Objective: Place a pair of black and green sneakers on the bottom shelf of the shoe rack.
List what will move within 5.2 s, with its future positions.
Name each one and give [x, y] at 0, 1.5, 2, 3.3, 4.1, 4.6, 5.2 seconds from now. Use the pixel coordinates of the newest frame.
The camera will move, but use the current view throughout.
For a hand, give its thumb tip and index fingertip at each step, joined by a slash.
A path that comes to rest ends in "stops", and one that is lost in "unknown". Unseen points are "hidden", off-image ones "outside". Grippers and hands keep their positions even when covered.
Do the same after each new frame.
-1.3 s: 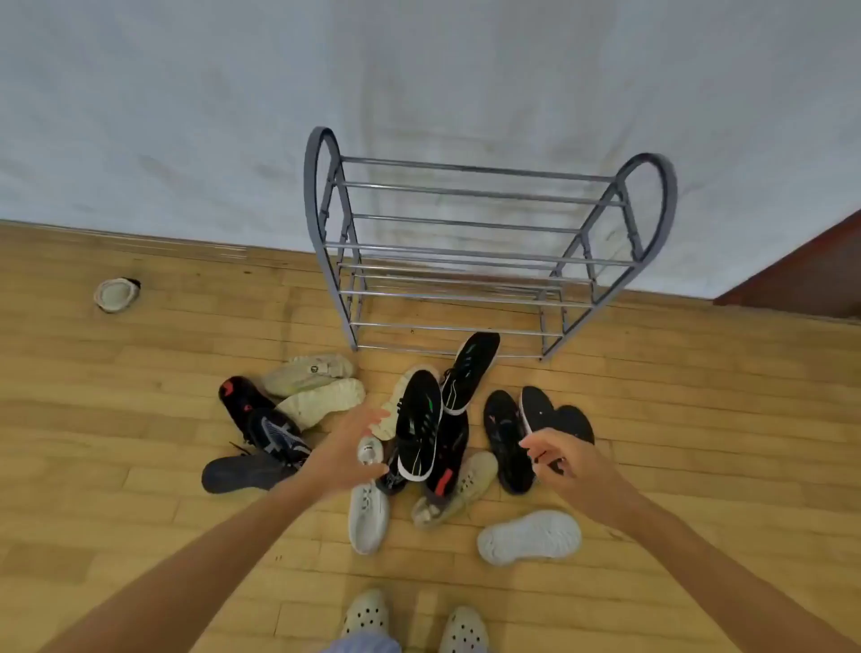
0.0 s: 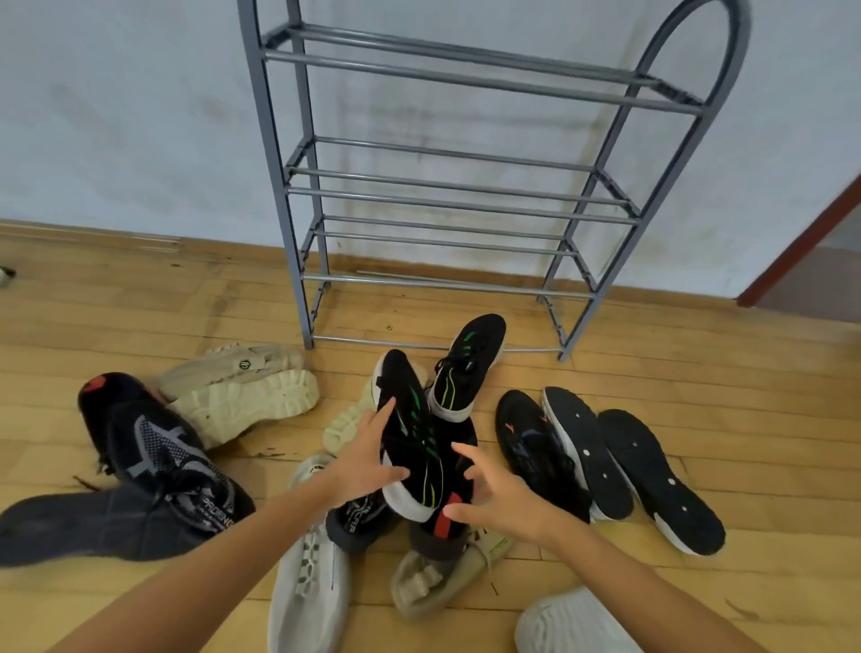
black and green sneaker: [409, 434] [523, 404] [526, 402] [611, 433] [425, 359] [398, 289] [387, 292]
black and green sneaker: [467, 366] [467, 366] [470, 366] [461, 399] [371, 388] [351, 306] [347, 302]
left hand: [409, 473]/[394, 394] [486, 422]/[474, 341] [473, 401]/[459, 349] [469, 485]/[444, 344] [372, 430]/[362, 366] [350, 331]/[335, 295] [348, 323]/[331, 295]
right hand: [441, 508]/[450, 440] [515, 446]/[544, 378] [523, 442]/[548, 389] [581, 470]/[608, 351] [436, 410]/[453, 368] [408, 309]/[418, 304] [397, 321]/[404, 306]

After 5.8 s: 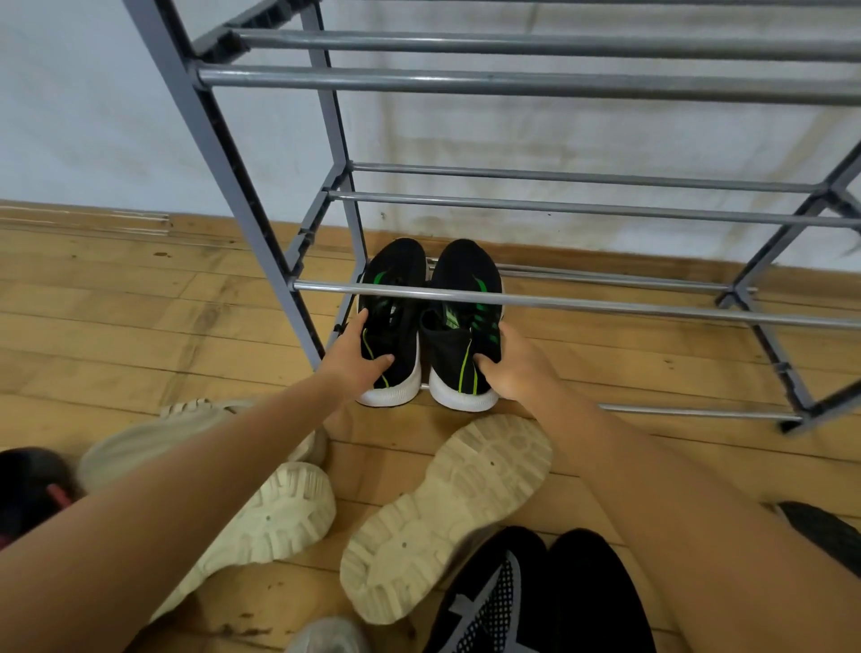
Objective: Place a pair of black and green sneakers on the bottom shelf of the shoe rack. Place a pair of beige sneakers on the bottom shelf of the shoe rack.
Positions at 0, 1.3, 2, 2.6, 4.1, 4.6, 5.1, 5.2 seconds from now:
beige mesh sneaker: [444, 514] [475, 501] [510, 517] [515, 542] [614, 592] outside outside outside
beige mesh sneaker: [262, 522] [262, 522] [262, 522] [262, 522] outside outside outside outside
left hand: [391, 353]/[365, 306] [432, 589]/[467, 476] [520, 624]/[562, 555] [428, 648]/[433, 499] outside outside outside/[458, 576] outside/[467, 564]
right hand: [472, 352]/[489, 325] [554, 557]/[539, 472] outside/[542, 472] outside/[523, 479] outside/[601, 496] outside/[639, 558] outside/[616, 604] outside/[619, 605]

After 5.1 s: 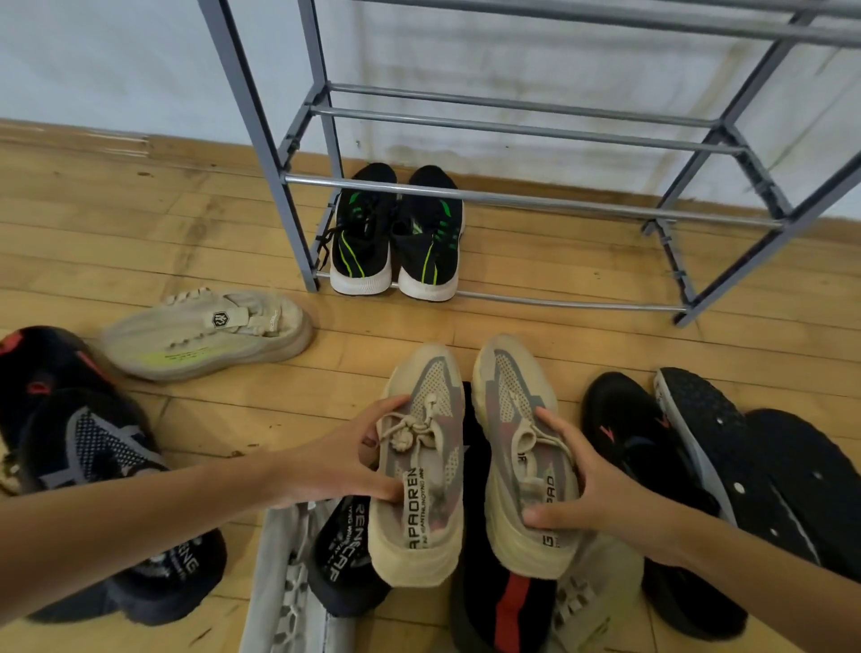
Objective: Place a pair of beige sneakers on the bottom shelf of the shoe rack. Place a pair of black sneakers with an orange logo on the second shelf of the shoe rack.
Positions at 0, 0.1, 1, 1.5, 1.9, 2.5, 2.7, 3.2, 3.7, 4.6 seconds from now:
beige mesh sneaker: [525, 455] [525, 454] [609, 302] [651, 243] [643, 231] [641, 234] [641, 240] [661, 257] stops
beige mesh sneaker: [418, 464] [422, 458] [501, 290] [569, 245] [556, 235] [556, 242] [569, 257] [555, 245] stops
black sneaker with orange logo: [659, 491] [659, 491] [659, 491] [659, 491] [659, 491] [659, 491] [659, 491] [659, 491] [659, 491] [674, 506]
left hand: [411, 499]/[417, 398] [415, 489]/[422, 385] [491, 318]/[496, 229] [569, 257]/[554, 194] [591, 296]/[536, 235] [570, 311]/[538, 238] [584, 331]/[557, 249] [578, 406]/[592, 311] [534, 521]/[568, 400] [553, 505]/[583, 406]
right hand: [527, 528]/[525, 407] [539, 540]/[526, 403] [577, 379]/[590, 278] [642, 298]/[642, 240] [646, 274]/[643, 233] [645, 280]/[660, 230] [640, 272]/[651, 244] [627, 394]/[630, 352] [664, 496]/[659, 430] [645, 491]/[711, 475]

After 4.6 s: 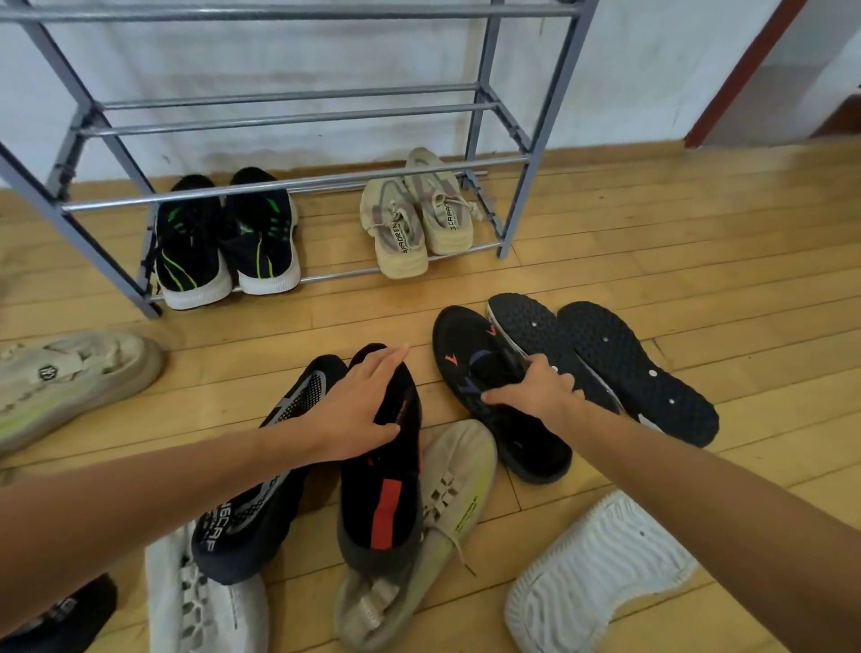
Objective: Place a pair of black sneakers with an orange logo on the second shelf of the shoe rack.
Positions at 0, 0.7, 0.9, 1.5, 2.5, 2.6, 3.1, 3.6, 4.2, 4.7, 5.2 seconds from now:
black sneaker with orange logo: [498, 393] [445, 299] [386, 325] [240, 331] outside outside outside outside outside outside outside
black sneaker with gray mesh pattern: [61, 619] [61, 619] [61, 619] [61, 619] outside outside [30, 527] [35, 489] [19, 526] stops
left hand: [404, 425]/[409, 339] [424, 342]/[413, 240] [374, 359]/[388, 268] [182, 394]/[196, 264] outside outside outside outside outside outside outside
right hand: [483, 391]/[533, 364] [453, 288]/[443, 301] [394, 312]/[381, 323] [230, 353]/[216, 364] outside outside outside outside outside outside outside

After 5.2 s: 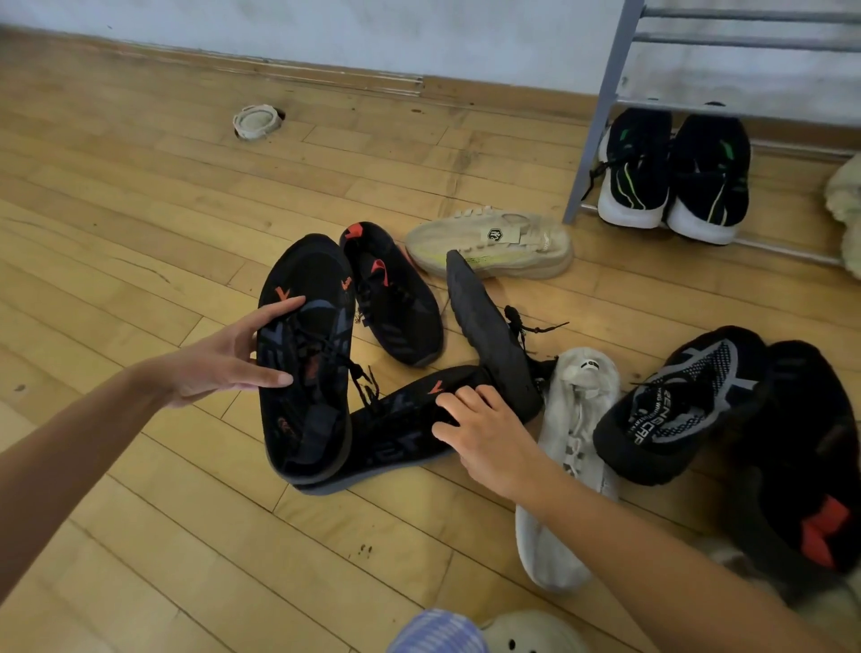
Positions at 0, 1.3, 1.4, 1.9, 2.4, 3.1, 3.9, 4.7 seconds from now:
black sneaker with orange logo: [307, 358] [324, 368] [321, 367] [314, 372] [297, 377] [385, 387] [395, 380] [399, 373]
black sneaker with orange logo: [400, 425] [412, 418] [411, 418] [406, 416] [411, 455] [487, 431] [485, 424] [481, 417]
left hand: [289, 388]/[311, 301] [319, 408]/[338, 324] [311, 408]/[334, 325] [294, 408]/[326, 333] [281, 414]/[308, 333] [370, 424]/[410, 338] [377, 411]/[419, 331] [368, 402]/[414, 330]
right hand: [470, 449]/[445, 438] [379, 443]/[436, 409] [377, 448]/[425, 408] [352, 457]/[397, 409] [411, 482]/[420, 423] [499, 466]/[475, 389] [497, 460]/[478, 384] [492, 457]/[479, 382]

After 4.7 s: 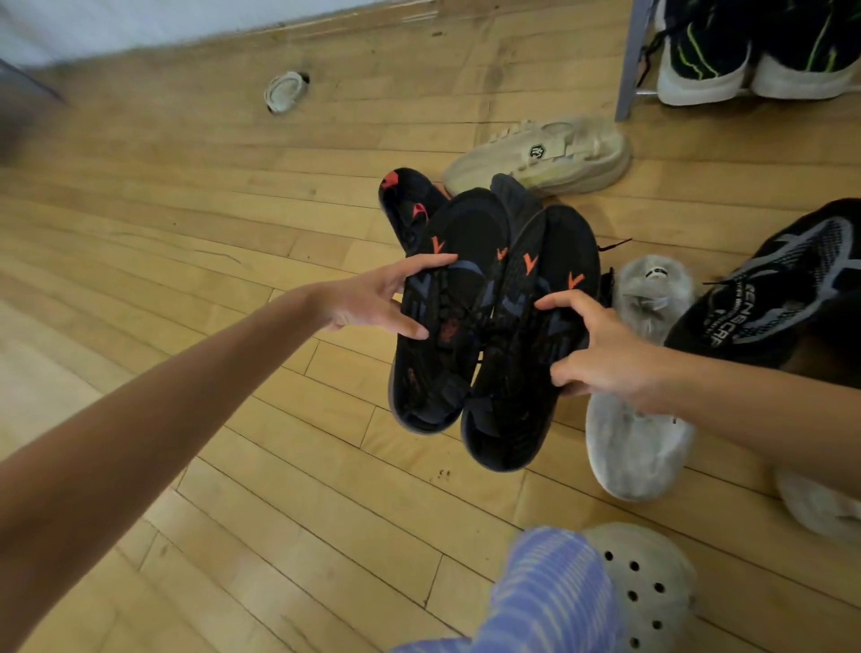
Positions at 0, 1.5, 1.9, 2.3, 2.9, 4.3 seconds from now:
black sneaker with orange logo: [448, 310] [852, 88] outside outside outside outside
black sneaker with orange logo: [531, 338] outside outside outside outside outside
left hand: [422, 340]/[457, 266] [768, 159]/[852, 10] outside outside outside outside
right hand: [552, 379]/[529, 308] outside outside outside outside outside

